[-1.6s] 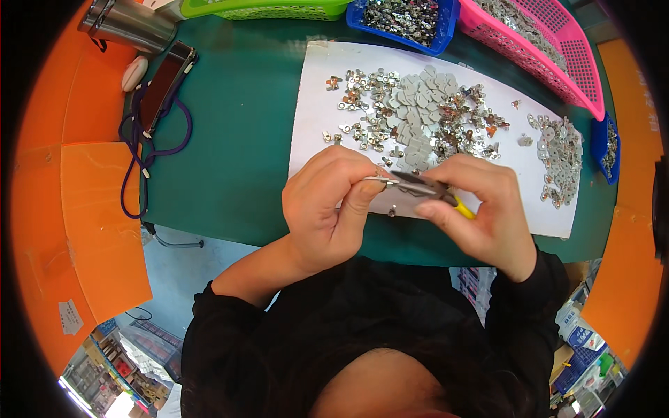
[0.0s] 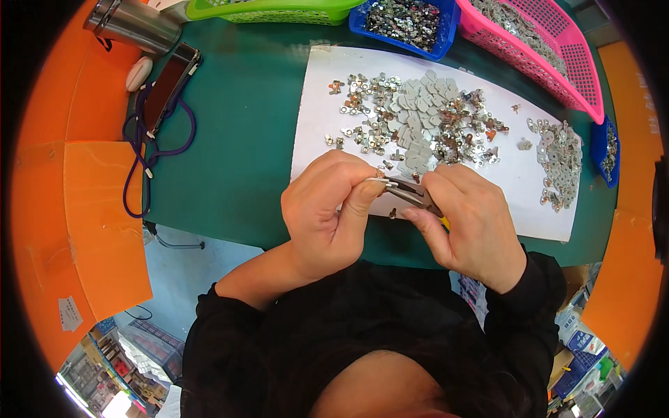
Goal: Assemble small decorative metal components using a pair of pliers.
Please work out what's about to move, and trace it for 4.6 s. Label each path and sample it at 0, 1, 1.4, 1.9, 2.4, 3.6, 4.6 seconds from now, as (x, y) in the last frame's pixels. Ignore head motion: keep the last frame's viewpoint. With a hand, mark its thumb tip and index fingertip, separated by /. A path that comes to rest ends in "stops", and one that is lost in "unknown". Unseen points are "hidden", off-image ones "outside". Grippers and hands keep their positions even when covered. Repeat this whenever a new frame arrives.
yellow-handled pliers: (426, 200) (434, 194) (562, 185) (539, 206) (418, 237) (467, 178) (467, 180)
small gray plate: (378, 180) (397, 167) hidden hidden hidden hidden hidden
small gray plate: hidden hidden hidden hidden (368, 144) (384, 199) (388, 204)
small metal clip: hidden hidden hidden hidden (384, 185) (401, 190) (403, 200)
left hand: (382, 177)/(376, 182) (393, 172)/(392, 174) (391, 212)/(391, 190) (388, 187)/(386, 173) (361, 150)/(354, 138) (379, 203)/(377, 205) (383, 208)/(377, 208)
right hand: (412, 217)/(430, 196) (423, 205)/(440, 202) (557, 184)/(560, 192) (532, 205)/(523, 186) (415, 204)/(416, 191) (408, 193)/(413, 193) (407, 201)/(410, 198)

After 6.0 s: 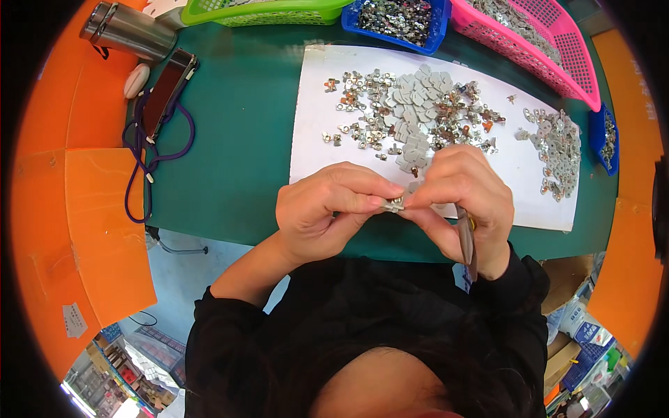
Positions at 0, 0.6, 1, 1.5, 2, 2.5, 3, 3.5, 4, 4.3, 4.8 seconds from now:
yellow-handled pliers: (464, 228) (442, 182) (439, 185) (441, 204) (440, 208) (445, 184) (438, 191) (432, 188) stops
small gray plate: (390, 206) (387, 192) (389, 189) (381, 186) (385, 200) (380, 176) stops
small metal clip: (396, 203) (394, 188) (393, 189) (390, 187) (394, 199) (394, 178) (396, 188) stops
left hand: (378, 205)/(373, 203) (372, 193)/(373, 191) (375, 189)/(374, 183) (372, 187)/(364, 171) (375, 197)/(367, 204) (378, 181)/(355, 183) (381, 192)/(360, 198) (374, 189)/(359, 202) (377, 186)/(362, 197) (380, 187)/(362, 200) (378, 186)/(356, 209)
right hand: (409, 208)/(422, 196) (445, 160)/(451, 141) (445, 169)/(446, 153) (436, 212)/(437, 207) (427, 219)/(432, 218) (448, 190)/(451, 179) (446, 198)/(446, 181) (446, 192)/(443, 175) (452, 191)/(451, 177) (449, 194)/(449, 179) (458, 187)/(455, 171)

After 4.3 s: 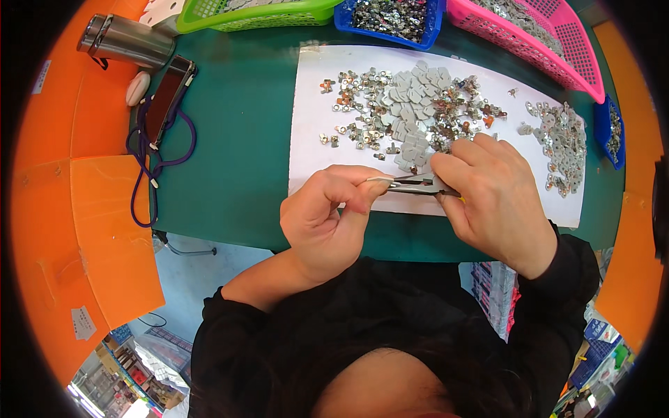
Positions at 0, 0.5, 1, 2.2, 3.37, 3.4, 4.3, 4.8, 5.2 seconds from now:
yellow-handled pliers: (435, 185) (433, 183) (437, 187) (500, 161) (479, 202) (477, 203) (444, 189) (442, 197) (432, 210)
small gray plate: hidden hidden hidden (379, 177) (408, 205) (402, 204) (392, 189) (393, 196) (393, 191)
small metal clip: hidden hidden hidden hidden (416, 199) (409, 197) (399, 184) (397, 196) (398, 195)
left hand: (377, 187)/(360, 202) (376, 187)/(354, 211) (377, 188)/(354, 214) (372, 177)/(379, 165) (395, 198)/(415, 180) (394, 197)/(412, 179) (389, 183)/(394, 168) (390, 190)/(395, 187) (386, 183)/(385, 187)
right hand: (450, 193)/(449, 178) (459, 185)/(455, 169) (455, 196)/(450, 176) (486, 157)/(494, 146) (432, 208)/(445, 188) (437, 206)/(453, 181) (426, 205)/(452, 176) (425, 215)/(457, 186) (438, 217)/(450, 241)

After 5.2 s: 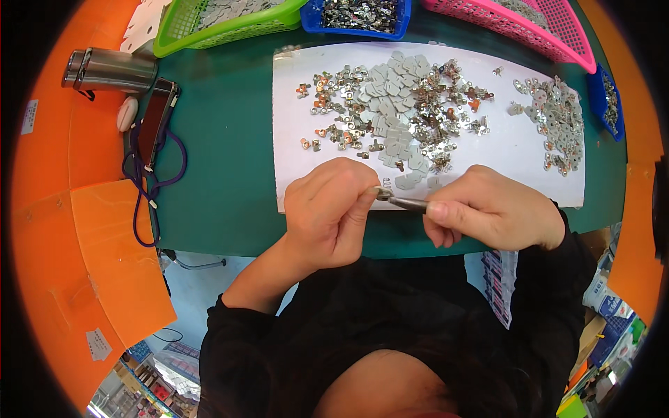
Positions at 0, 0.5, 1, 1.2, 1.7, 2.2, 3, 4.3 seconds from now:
yellow-handled pliers: (422, 206) (424, 213) (417, 197) (433, 193) (430, 197) (443, 209) (526, 176) (478, 205)
small gray plate: (378, 190) (378, 197) (370, 181) (384, 194) (389, 200) (401, 215) hidden hidden
left hand: (370, 183)/(370, 187) (374, 191)/(372, 193) (362, 179)/(361, 187) (373, 190)/(369, 195) (373, 201)/(375, 202) (379, 208)/(383, 216) (364, 166)/(358, 154) (366, 198)/(374, 169)
right hand: (427, 213)/(445, 236) (415, 194)/(446, 256) (422, 207)/(444, 206) (429, 209)/(456, 194) (431, 218)/(464, 196) (444, 228)/(470, 213) (501, 164)/(510, 152) (433, 182)/(435, 163)

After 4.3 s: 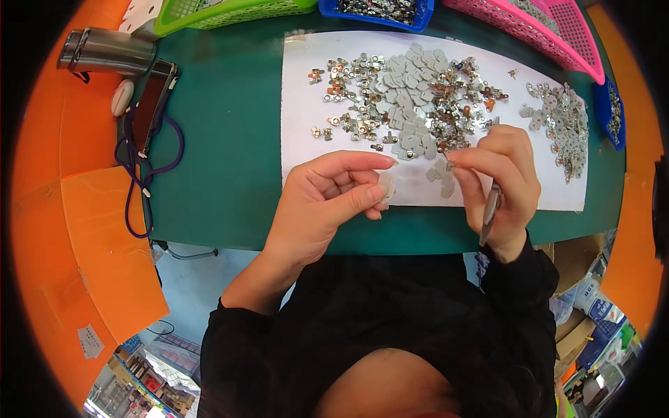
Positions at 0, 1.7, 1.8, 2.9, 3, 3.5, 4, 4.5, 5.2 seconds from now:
yellow-handled pliers: (492, 204) (411, 146) (405, 151) (466, 219) (457, 229) (455, 241) (450, 239) (439, 249) (449, 217)
small gray plate: (386, 187) (314, 151) (314, 150) (381, 172) (399, 185) (406, 192) (405, 191) (398, 188) (394, 175)
small metal clip: hidden hidden hidden (423, 179) (414, 182) (416, 194) (416, 190) (410, 189) (412, 181)
left hand: (379, 192)/(387, 163) (305, 151)/(312, 143) (303, 149)/(310, 142) (358, 171)/(361, 153) (375, 177)/(385, 163) (387, 181)/(394, 179) (392, 184)/(388, 180) (386, 183)/(382, 174) (376, 169)/(372, 168)
right hand: (446, 179)/(453, 159) (412, 147)/(398, 131) (409, 150)/(395, 134) (418, 188)/(423, 176) (416, 185)/(424, 173) (414, 191)/(425, 186) (427, 201)/(423, 178) (431, 202)/(425, 186) (417, 190)/(424, 169)

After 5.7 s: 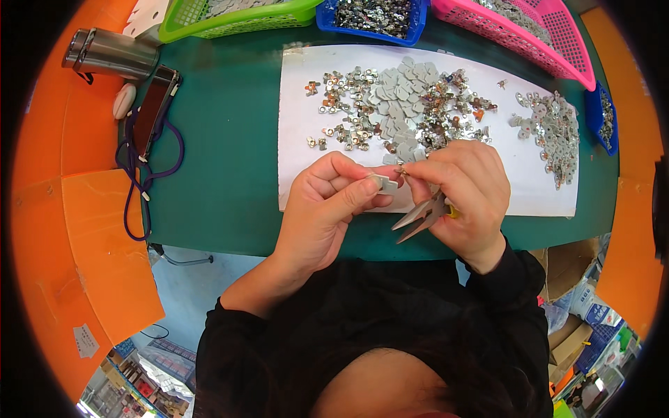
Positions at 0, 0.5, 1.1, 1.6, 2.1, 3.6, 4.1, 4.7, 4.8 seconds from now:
yellow-handled pliers: (436, 206) (424, 224) (420, 234) (435, 217) (402, 190) (407, 165) (415, 138) (415, 125) (418, 118)
small gray plate: (384, 184) (386, 186) (382, 187) (377, 184) (356, 160) (344, 143) (344, 120) (364, 112) (365, 107)
small metal clip: (401, 170) (395, 183) (392, 184) (389, 185) hidden hidden hidden hidden hidden
left hand: (368, 180)/(363, 178) (370, 182)/(365, 179) (363, 175)/(365, 177) (357, 171)/(360, 173) (339, 153)/(338, 153) (329, 139)/(323, 140) (331, 117)/(327, 116) (354, 116)/(349, 111) (353, 115)/(347, 110)
right hand: (421, 182)/(417, 168) (417, 198)/(409, 172) (408, 204)/(403, 177) (399, 187)/(401, 174) (387, 170)/(376, 154) (403, 161)/(400, 144) (414, 138)/(398, 116) (402, 122)/(394, 102) (404, 120)/(397, 101)

